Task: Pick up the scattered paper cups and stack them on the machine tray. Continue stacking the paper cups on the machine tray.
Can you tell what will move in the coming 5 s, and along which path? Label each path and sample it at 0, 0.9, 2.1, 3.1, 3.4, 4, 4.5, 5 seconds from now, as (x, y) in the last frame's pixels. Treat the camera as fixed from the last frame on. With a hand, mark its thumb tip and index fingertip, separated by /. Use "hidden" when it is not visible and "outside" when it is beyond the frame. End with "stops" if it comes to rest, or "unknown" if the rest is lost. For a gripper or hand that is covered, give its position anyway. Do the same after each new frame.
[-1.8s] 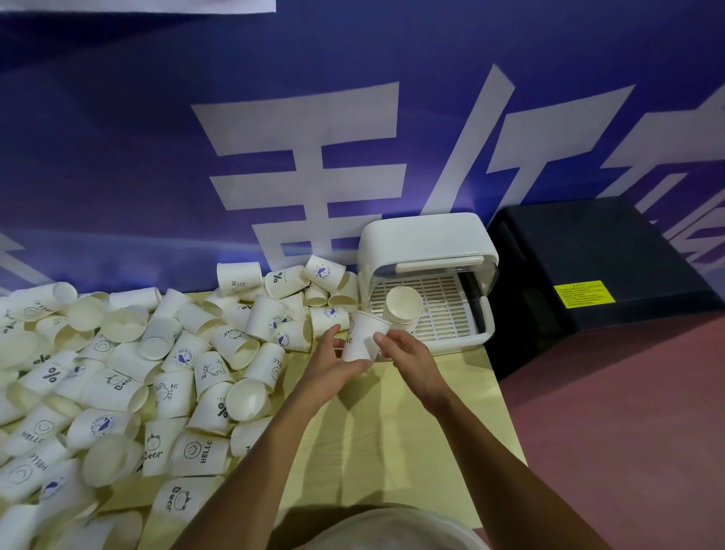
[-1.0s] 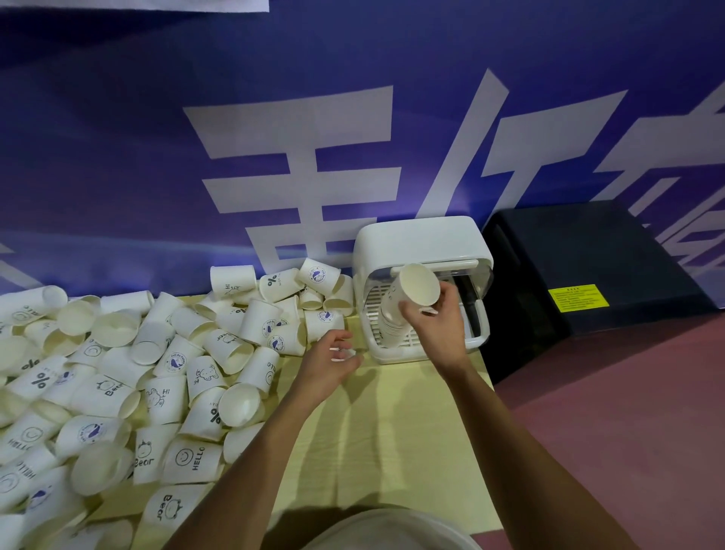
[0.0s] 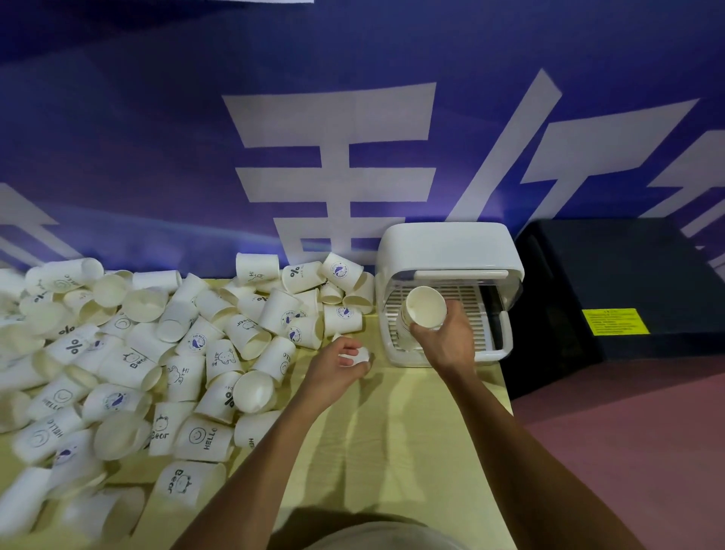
white paper cup: (423, 311) (418, 315) hidden hidden hidden hidden (391, 320) (391, 320)
paper cup with blue logo: hidden hidden outside outside outside outside (5, 399) (186, 333)
paper cup with blue logo: hidden hidden outside outside outside outside (114, 359) (283, 326)
left hand: (369, 363)/(362, 346) (377, 366)/(370, 350) outside outside outside outside (74, 393)/(36, 365) (235, 347)/(220, 303)
right hand: (411, 324)/(439, 308) (410, 322)/(442, 306) outside/(22, 381) outside outside outside (91, 381)/(123, 337) (256, 337)/(287, 307)

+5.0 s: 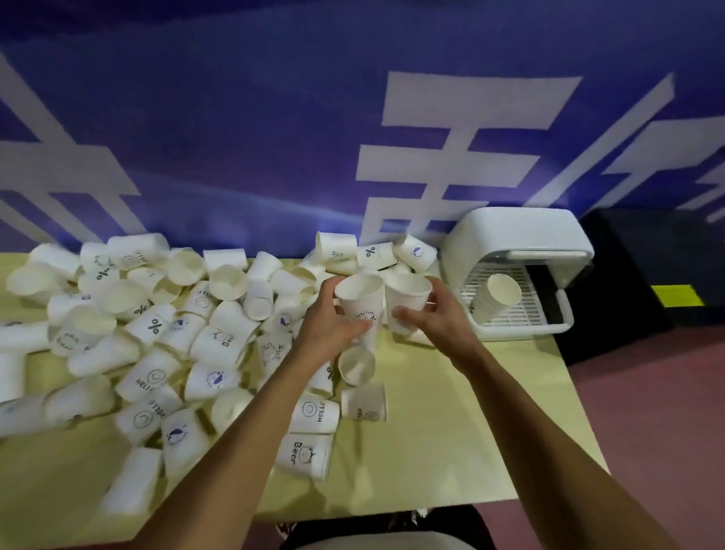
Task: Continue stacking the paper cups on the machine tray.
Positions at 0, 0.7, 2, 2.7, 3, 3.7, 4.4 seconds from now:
paper cup with blue logo: (360, 303) (479, 305) (533, 280) (519, 286) (509, 290) stops
paper cup with blue logo: (407, 301) (515, 282) hidden hidden hidden hidden hidden
left hand: (372, 320)/(347, 278) (471, 326)/(451, 287) (496, 322)/(474, 285) (490, 318)/(469, 291) (488, 317)/(469, 292) (412, 340)/(391, 317) (322, 407)/(309, 381)
right hand: (396, 310)/(413, 282) (509, 295)/(533, 263) (519, 287)/(530, 264) (508, 292)/(526, 270) (502, 297)/(517, 278) (425, 333)/(428, 315) (351, 391)/(364, 342)

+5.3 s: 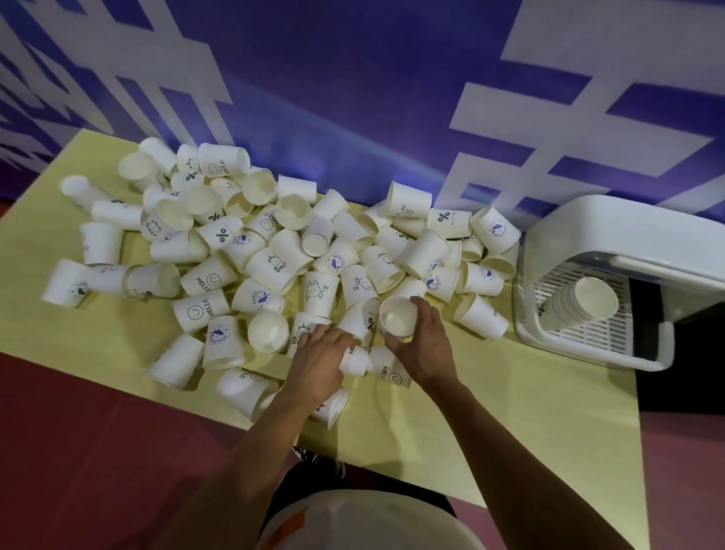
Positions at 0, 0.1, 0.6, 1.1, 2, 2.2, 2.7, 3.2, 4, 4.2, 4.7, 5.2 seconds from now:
white paper cup: (398, 318) (403, 316) (458, 295) (633, 286) (608, 296) (596, 299) (615, 296) (615, 296) hidden hidden hidden hidden
paper cup with HELLO smiley: (352, 361) (356, 358) (391, 320) (483, 306) (512, 295) (514, 296) (532, 293) (554, 301) (618, 291) (607, 294) (612, 296) (592, 298)
left hand: (334, 370)/(358, 340) (339, 373)/(359, 340) (390, 340)/(383, 301) (484, 323)/(471, 286) (513, 309)/(501, 277) (516, 309)/(504, 277) (539, 294)/(519, 274) (556, 281)/(544, 286) (537, 293)/(526, 300) (536, 292)/(526, 299) (533, 293)/(526, 300) (532, 297)/(526, 303)
right hand: (383, 333)/(409, 303) (388, 330)/(414, 299) (437, 304)/(471, 275) (597, 290)/(653, 270) (585, 298)/(623, 287) (572, 304)/(615, 287) (578, 317)/(590, 280) (542, 325)/(564, 277) (596, 304)/(634, 289) (588, 307)/(619, 297) (588, 300)/(634, 291) (578, 302)/(618, 293)

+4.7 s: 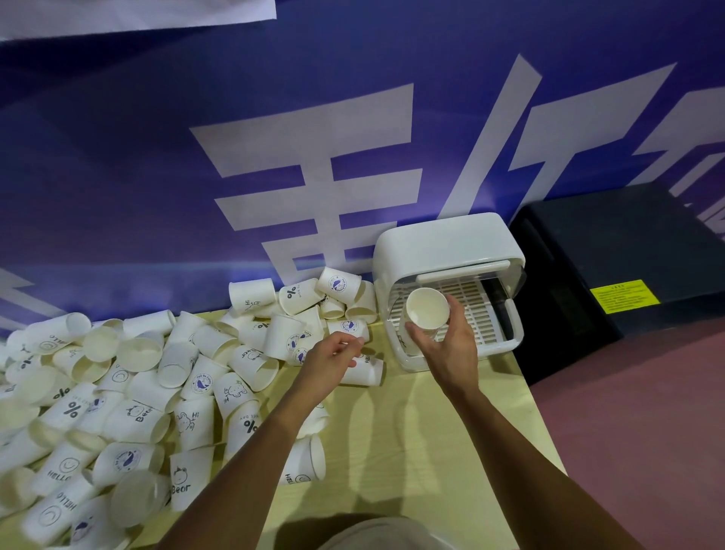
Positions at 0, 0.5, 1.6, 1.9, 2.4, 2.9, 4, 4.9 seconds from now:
paper cup with Beer print: (304, 460) (304, 460) (304, 460) (304, 460) (296, 451) (293, 453) (358, 353) (414, 294)
white paper cup: outside outside outside outside outside outside (283, 396) (358, 343)
left hand: (361, 340)/(362, 347) (362, 344)/(363, 350) (221, 441)/(226, 442) (156, 527)/(159, 523) outside outside (291, 425)/(265, 398) (370, 359)/(349, 337)
right hand: (407, 325)/(442, 298) (406, 328)/(440, 303) (283, 452)/(290, 414) (216, 504)/(220, 463) outside/(203, 496) (182, 545)/(190, 491) (325, 390)/(351, 358) (410, 320)/(439, 319)

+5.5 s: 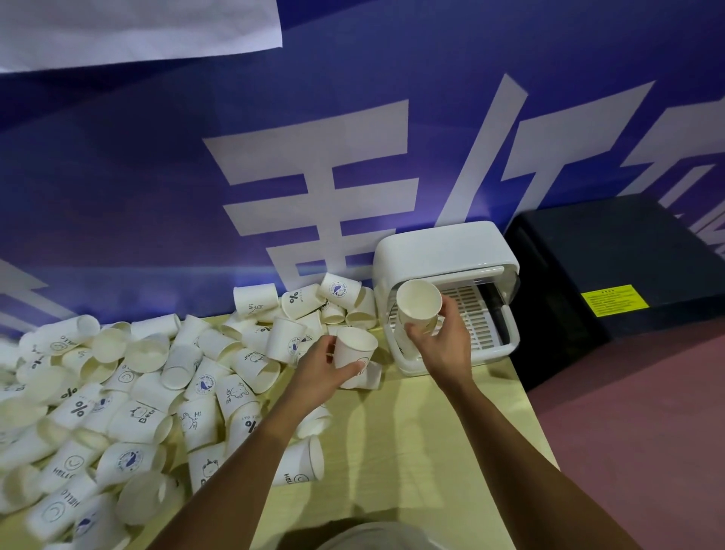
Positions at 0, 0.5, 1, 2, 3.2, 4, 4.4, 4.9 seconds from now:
stack of nested paper cups: (408, 338) (408, 338) (408, 338) (408, 338) (408, 338) (418, 312) (413, 301) (409, 307)
paper cup with Beer print: (418, 307) (421, 314) (418, 323) (422, 309) hidden hidden hidden hidden
white paper cup: (353, 349) (358, 345) (360, 348) (394, 331) (419, 320) (420, 300) (413, 290) (410, 294)
left hand: (364, 361)/(345, 342) (368, 358)/(350, 335) (369, 359)/(351, 334) (397, 351)/(381, 320) (378, 359)/(366, 340) (385, 359)/(375, 342) (376, 360)/(365, 345) (350, 363)/(336, 346)
right hand: (404, 324)/(429, 299) (406, 328)/(444, 298) (410, 333)/(436, 313) (391, 334)/(407, 314) (405, 334)/(438, 309) (403, 332)/(426, 312) (400, 313)/(419, 301) (401, 335)/(413, 320)

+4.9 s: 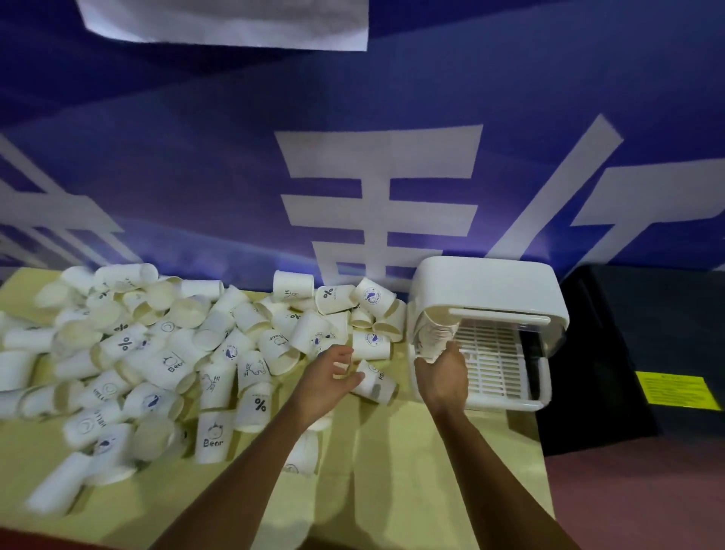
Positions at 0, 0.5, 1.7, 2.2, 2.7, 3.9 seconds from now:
stack of nested paper cups: (435, 335) (398, 341) hidden hidden hidden hidden
white paper cup: (439, 322) (408, 328) hidden hidden hidden hidden
white paper cup with dark print: hidden outside outside outside outside (30, 373)
paper cup with smiley print: hidden outside outside outside outside (85, 358)
left hand: (363, 374)/(354, 352) (210, 386)/(206, 365) outside outside outside (90, 382)/(87, 369)
right hand: (421, 359)/(438, 348) (258, 376)/(274, 350) outside outside/(16, 399) (1, 398)/(30, 361) (143, 353)/(171, 332)

